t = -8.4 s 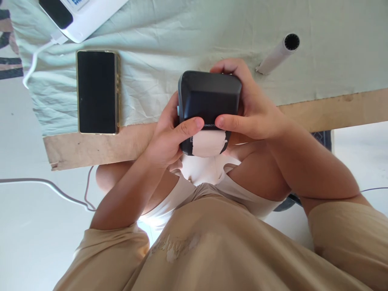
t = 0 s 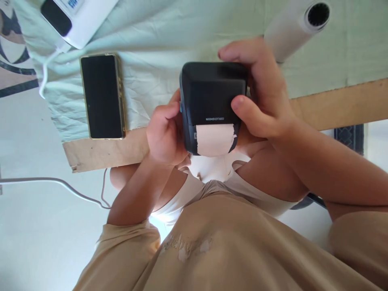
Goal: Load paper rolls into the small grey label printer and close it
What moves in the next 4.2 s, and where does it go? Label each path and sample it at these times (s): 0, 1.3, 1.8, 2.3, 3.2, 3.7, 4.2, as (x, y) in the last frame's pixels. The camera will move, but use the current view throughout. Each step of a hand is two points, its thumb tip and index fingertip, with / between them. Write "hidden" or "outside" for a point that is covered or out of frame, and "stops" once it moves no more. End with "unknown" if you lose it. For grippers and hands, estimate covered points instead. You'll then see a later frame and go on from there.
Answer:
small grey label printer: (213, 107) (204, 98) (216, 83) (214, 81) (206, 86) hidden hidden
white paper roll with narrow core: (215, 138) (215, 114) (240, 101) (292, 59) (254, 75) stops
white paper roll with wide black core: (297, 28) (297, 28) (297, 28) (297, 28) (297, 28) outside hidden
left hand: (180, 86)/(196, 98) (180, 76)/(201, 92) (190, 89)/(203, 88) (184, 90)/(197, 91) (186, 87)/(198, 88) unknown
right hand: (206, 110)/(195, 80) (222, 94)/(220, 90) (245, 106)/(248, 75) (247, 80)/(266, 74) (298, 47)/outside (299, 38)/outside (342, 11)/outside

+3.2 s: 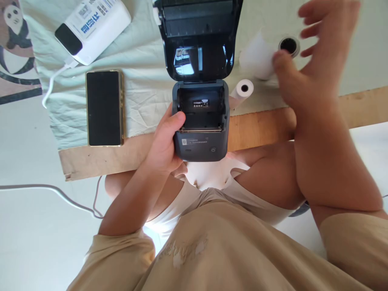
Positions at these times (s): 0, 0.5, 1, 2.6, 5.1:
white paper roll with wide black core: (273, 57) (293, 40) hidden (199, 124) hidden
right hand: (277, 70)/(288, 20) (278, 63)/outside (301, 50)/outside (194, 135)/(193, 133) (228, 110)/(226, 82)

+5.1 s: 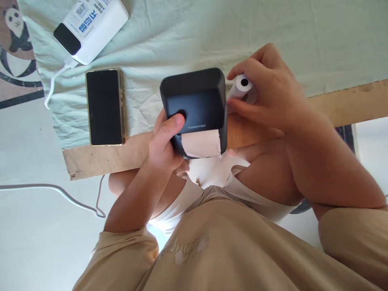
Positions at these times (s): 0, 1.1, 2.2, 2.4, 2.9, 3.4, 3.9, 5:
small grey label printer: hidden (198, 114) (204, 113) (211, 105) (213, 95) (213, 92) (204, 93) (205, 94)
white paper roll with narrow core: (240, 88) (289, 39) (298, 27) (298, 27) (298, 27) (298, 27) (298, 27) (307, 19)
white paper roll with wide black core: hidden (203, 145) (206, 140) (214, 116) (213, 119) (228, 120) (266, 65) (249, 73)
right hand: (229, 106)/(226, 78) (274, 59)/outside (211, 130)/(205, 78) (246, 74)/(237, 66) (218, 105)/(214, 106) (224, 130)/(227, 100) (239, 82)/(253, 70) (292, 41)/outside

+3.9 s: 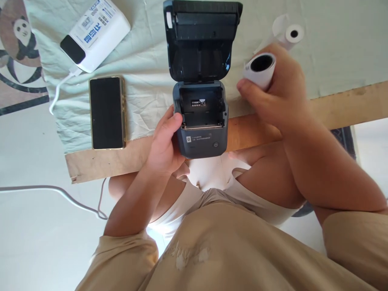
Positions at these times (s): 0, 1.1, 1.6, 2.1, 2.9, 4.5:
small grey label printer: (201, 99) (202, 100) (203, 101) (203, 99) (197, 96) (199, 123)
white paper roll with narrow core: (289, 36) (298, 28) (295, 33) (236, 86) (195, 124) (197, 158)
white paper roll with wide black core: (259, 71) (248, 71) stops
left hand: (177, 104)/(193, 108) (178, 97)/(192, 106) (185, 104)/(195, 110) (191, 114)/(194, 108) (181, 109)/(192, 113) (179, 107)/(200, 108)
right hand: (235, 87)/(248, 75) (285, 47)/outside (299, 36)/(289, 31) (217, 127)/(223, 69) (203, 130)/(206, 140) (200, 147)/(197, 87)

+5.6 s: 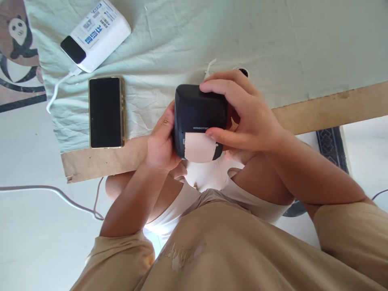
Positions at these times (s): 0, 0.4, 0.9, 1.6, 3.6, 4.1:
small grey label printer: (200, 121) (206, 120) (214, 111) (196, 106) hidden hidden
white paper roll with narrow core: (199, 146) (204, 140) (208, 137) (334, 79) (289, 54) (289, 54)
white paper roll with wide black core: (242, 74) (242, 74) (242, 74) (242, 74) (243, 85) (244, 80)
left hand: (172, 95)/(194, 106) (179, 106)/(197, 107) (190, 123)/(206, 109) (162, 112)/(185, 102) unknown
right hand: (203, 135)/(194, 94) (219, 121)/(225, 92) (222, 116)/(221, 124) (356, 13)/(270, 35) (231, 82)/(232, 73) (237, 69)/(237, 69)

